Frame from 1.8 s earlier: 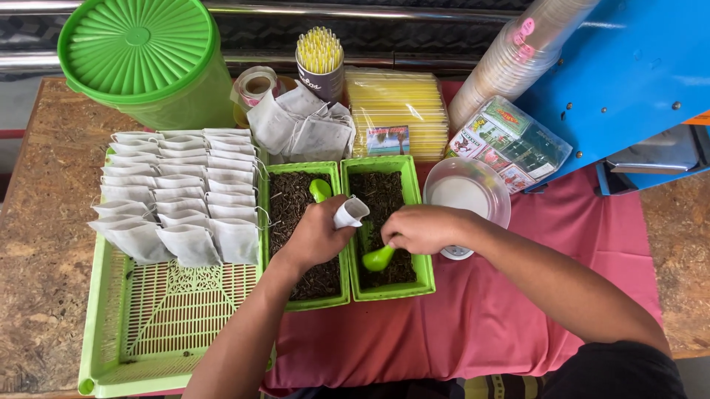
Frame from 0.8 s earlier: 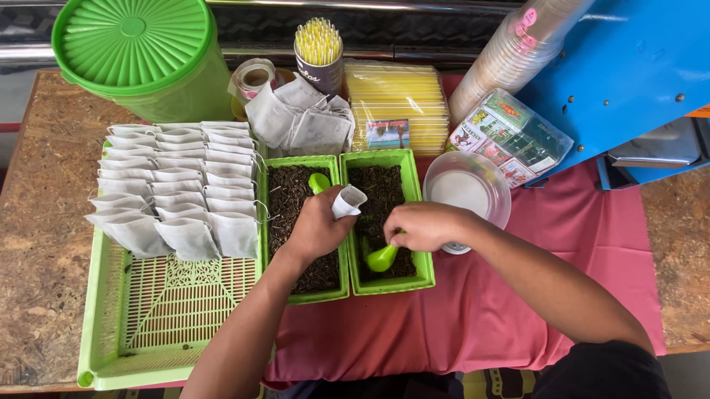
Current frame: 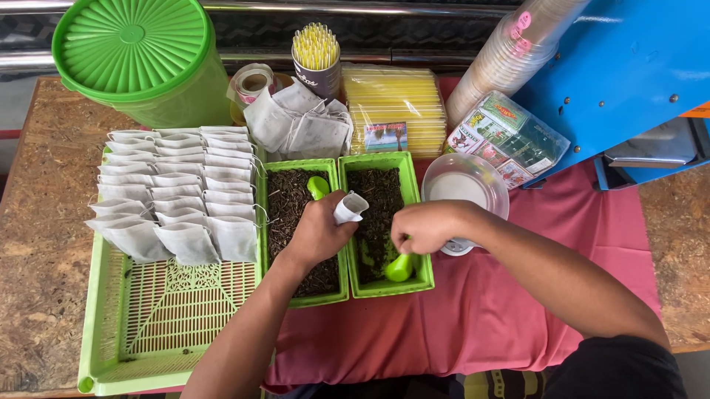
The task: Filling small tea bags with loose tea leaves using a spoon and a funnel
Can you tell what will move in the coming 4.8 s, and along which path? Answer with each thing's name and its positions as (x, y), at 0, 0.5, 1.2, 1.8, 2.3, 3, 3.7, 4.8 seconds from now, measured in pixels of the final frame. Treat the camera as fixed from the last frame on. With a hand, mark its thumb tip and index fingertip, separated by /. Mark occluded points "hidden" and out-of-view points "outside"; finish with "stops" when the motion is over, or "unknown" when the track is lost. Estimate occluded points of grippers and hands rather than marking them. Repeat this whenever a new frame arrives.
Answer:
green plastic measuring spoon: (402, 263) (412, 260) (394, 239) (381, 208) (378, 206) (379, 231) (376, 235) (397, 254)
right hand: (398, 252)/(405, 255) (411, 246)/(419, 253) (400, 228)/(405, 233) (391, 199)/(389, 204) (385, 195)/(385, 200) (386, 221)/(387, 223) (385, 225)/(385, 230) (400, 242)/(402, 244)

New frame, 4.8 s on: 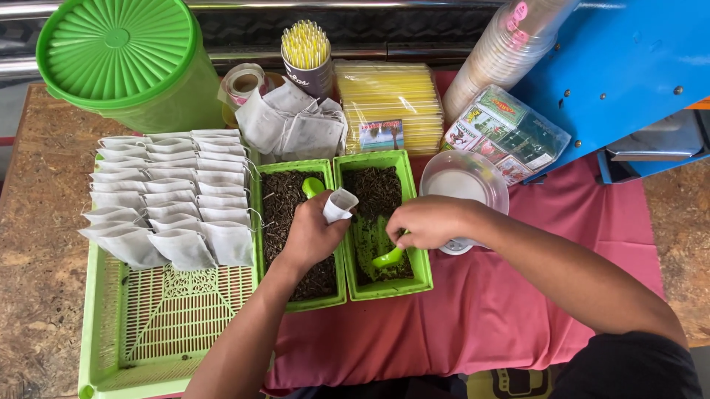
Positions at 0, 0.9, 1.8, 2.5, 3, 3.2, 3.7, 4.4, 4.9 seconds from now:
white drawstring tea bag: (339, 206) (339, 208) (340, 210) (339, 211) (341, 212) (342, 212) (340, 212) (330, 184) (330, 183)
green plastic measuring spoon: (393, 256) (380, 190) (380, 189) (378, 179) (376, 164) (376, 163) (385, 159) (400, 158) (405, 158)
left hand: (344, 221)/(349, 208) (343, 221)/(346, 209) (345, 223)/(346, 213) (344, 225)/(345, 214) (345, 226)/(346, 215) (344, 227)/(345, 216) (343, 227)/(346, 217) (344, 193)/(340, 186) (352, 189)/(341, 181)
right hand: (396, 244)/(398, 246) (391, 187)/(389, 189) (391, 190)/(387, 184) (386, 172)/(381, 169) (378, 156)/(374, 159) (380, 153)/(376, 158) (396, 141)/(393, 147) (416, 136)/(412, 147) (422, 137)/(418, 146)

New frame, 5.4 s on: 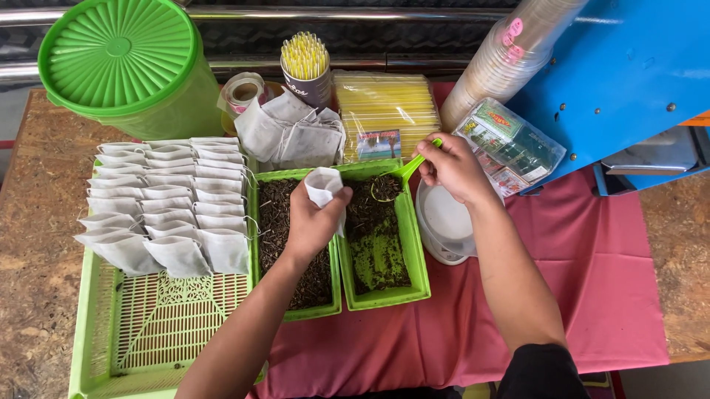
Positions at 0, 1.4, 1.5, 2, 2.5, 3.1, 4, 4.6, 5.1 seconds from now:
white drawstring tea bag: (323, 188) (334, 204) (338, 205) (340, 208) (342, 210) (344, 212) (351, 214) (350, 208) (348, 207)
green plastic measuring spoon: (404, 173) (408, 168) (404, 170) (383, 178) (375, 178) (367, 186) stops
left hand: (348, 194)/(340, 188) (354, 211)/(330, 197) (355, 214)/(331, 197) (352, 220)/(334, 197) (353, 221)/(336, 198) (356, 224)/(339, 199) (361, 227)/(345, 196) (359, 222)/(341, 192) (359, 220)/(340, 193)
right hand: (420, 145)/(417, 152) (430, 133)/(421, 145) (424, 136)/(416, 148) (401, 146)/(394, 158) (390, 153)/(384, 164) (374, 171)/(372, 174) (372, 174)/(374, 181) (377, 168)/(376, 176) (377, 169)/(376, 177)

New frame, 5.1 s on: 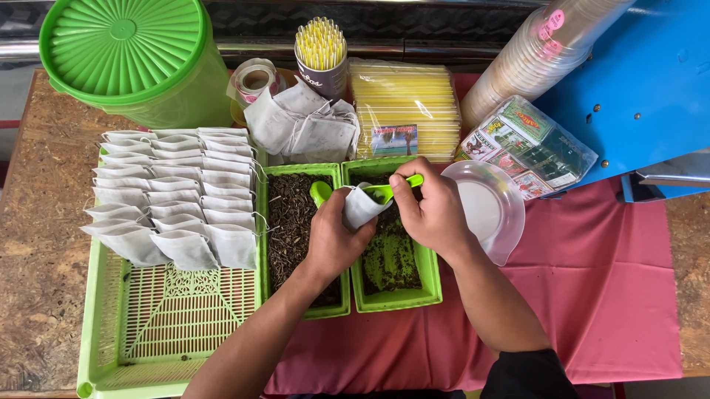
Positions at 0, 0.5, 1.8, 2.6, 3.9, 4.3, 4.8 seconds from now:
white drawstring tea bag: (362, 208) (359, 210) (360, 217) (355, 218) (341, 201) stops
green plastic measuring spoon: (385, 192) (379, 197) (376, 203) (368, 210) (416, 183) (401, 216) (395, 232)
left hand: (373, 222)/(354, 193) (384, 222)/(371, 211) (381, 228)/(376, 210) (375, 226)/(354, 194) (353, 217)/(337, 190) stops
right hand: (396, 174)/(395, 181) (388, 190)/(386, 192) (382, 202)/(375, 197) (372, 206)/(364, 204) (427, 172)/(426, 167) (410, 205)/(404, 205) (402, 214)/(397, 217)

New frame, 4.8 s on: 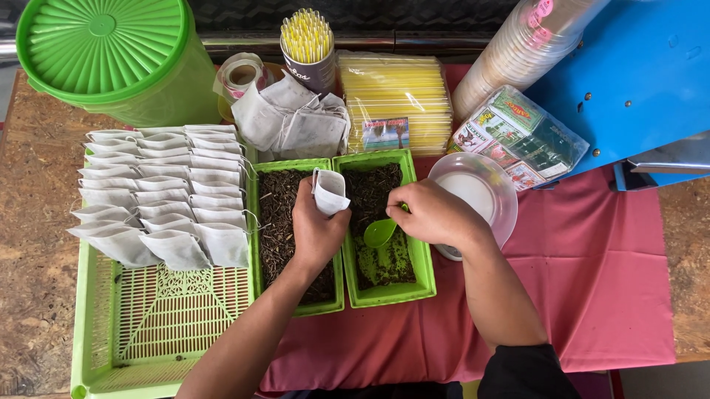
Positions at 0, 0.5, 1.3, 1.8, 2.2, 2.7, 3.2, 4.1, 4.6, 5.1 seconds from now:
green plastic measuring spoon: (386, 226) (384, 235) (371, 223) (368, 204) (369, 201) (370, 199) (375, 201) (411, 189) stops
right hand: (392, 208)/(387, 211) (394, 225)/(389, 222) (382, 219)/(378, 218) (380, 210)/(374, 199) (379, 219)/(380, 191) (372, 206)/(384, 204) (380, 207)/(388, 207) (424, 193)/(422, 191) (425, 189)/(415, 187) (422, 178)/(424, 188)

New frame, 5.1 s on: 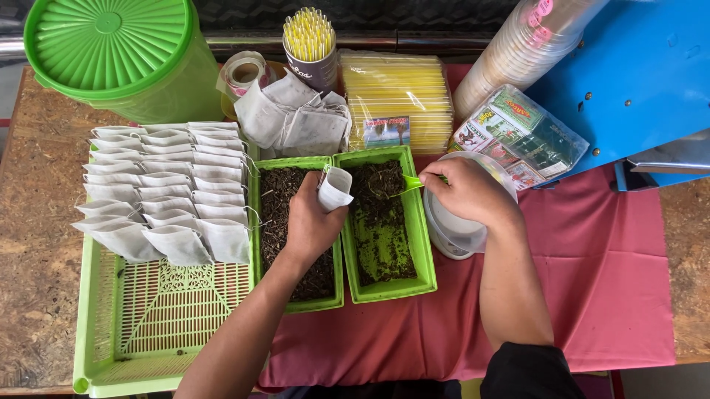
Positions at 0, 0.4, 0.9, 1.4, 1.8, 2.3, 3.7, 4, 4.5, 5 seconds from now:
white drawstring tea bag: (335, 190) (337, 189) (333, 193) (335, 195) (338, 197) (348, 207) stops
green plastic measuring spoon: (409, 183) (409, 177) (410, 173) (411, 174) (413, 176) (401, 187) (382, 186) stops
left hand: (341, 206)/(331, 184) (344, 206)/(332, 183) (349, 204)/(332, 186) (349, 209)/(332, 186) (350, 211)/(332, 186) (357, 217)/(342, 189) (374, 224)/(355, 178) (365, 224)/(349, 187) stops
right hand: (421, 176)/(423, 186) (425, 172)/(422, 175) (425, 165)/(422, 171) (426, 165)/(425, 172) (428, 167)/(423, 174) (416, 177)/(411, 184) (386, 179)/(379, 183) (380, 178)/(375, 182) (382, 178)/(376, 182) (386, 175)/(380, 179)

